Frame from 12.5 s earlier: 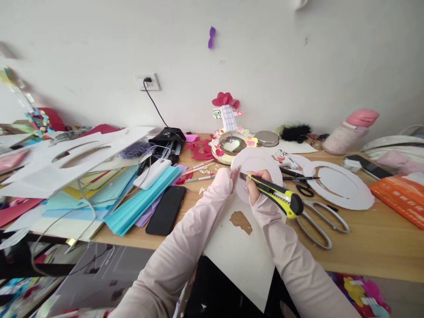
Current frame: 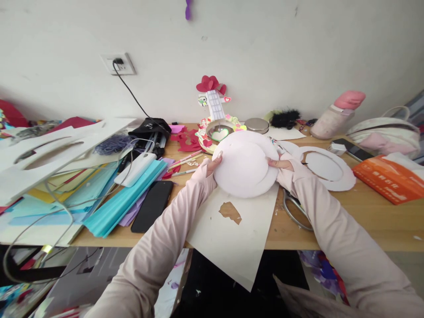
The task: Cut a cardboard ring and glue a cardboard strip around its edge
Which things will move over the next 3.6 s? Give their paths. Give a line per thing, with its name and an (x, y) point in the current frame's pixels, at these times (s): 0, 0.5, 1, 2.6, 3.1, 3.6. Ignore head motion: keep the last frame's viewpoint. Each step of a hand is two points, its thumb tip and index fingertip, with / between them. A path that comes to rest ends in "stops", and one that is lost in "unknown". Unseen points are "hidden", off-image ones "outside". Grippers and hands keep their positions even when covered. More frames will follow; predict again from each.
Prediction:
white cardboard disc with inner circle cut: (245, 165) (247, 166) (248, 167) (249, 168) (250, 162) (249, 155)

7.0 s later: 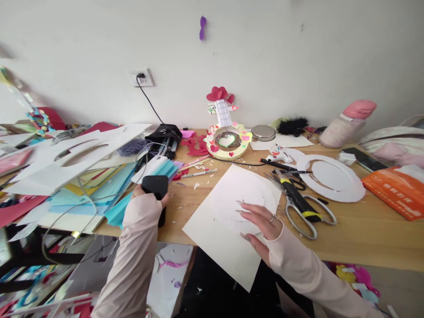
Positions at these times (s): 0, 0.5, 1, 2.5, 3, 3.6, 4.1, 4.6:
black smartphone: (154, 196) (200, 185) (310, 213) (386, 236) (391, 241) (388, 236) stops
left hand: (162, 195)/(146, 185) (204, 170)/(200, 170) (248, 200)/(243, 183) (219, 207)/(218, 193) (228, 219)/(225, 198) (230, 217)/(226, 197) stops
right hand: (248, 235)/(238, 218) (210, 209)/(212, 180) (308, 231)/(316, 206) (405, 237)/(381, 233) outside (405, 269)/(405, 261) (398, 271)/(416, 266) (364, 252)/(422, 262)

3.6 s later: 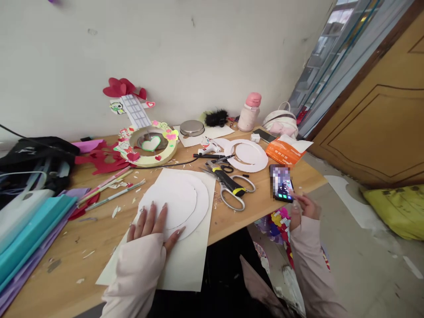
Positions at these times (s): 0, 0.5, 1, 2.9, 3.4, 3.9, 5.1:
right hand: (291, 200)/(292, 194) (289, 203)/(295, 195) (274, 200)/(298, 190) (315, 179)/(297, 172) unknown

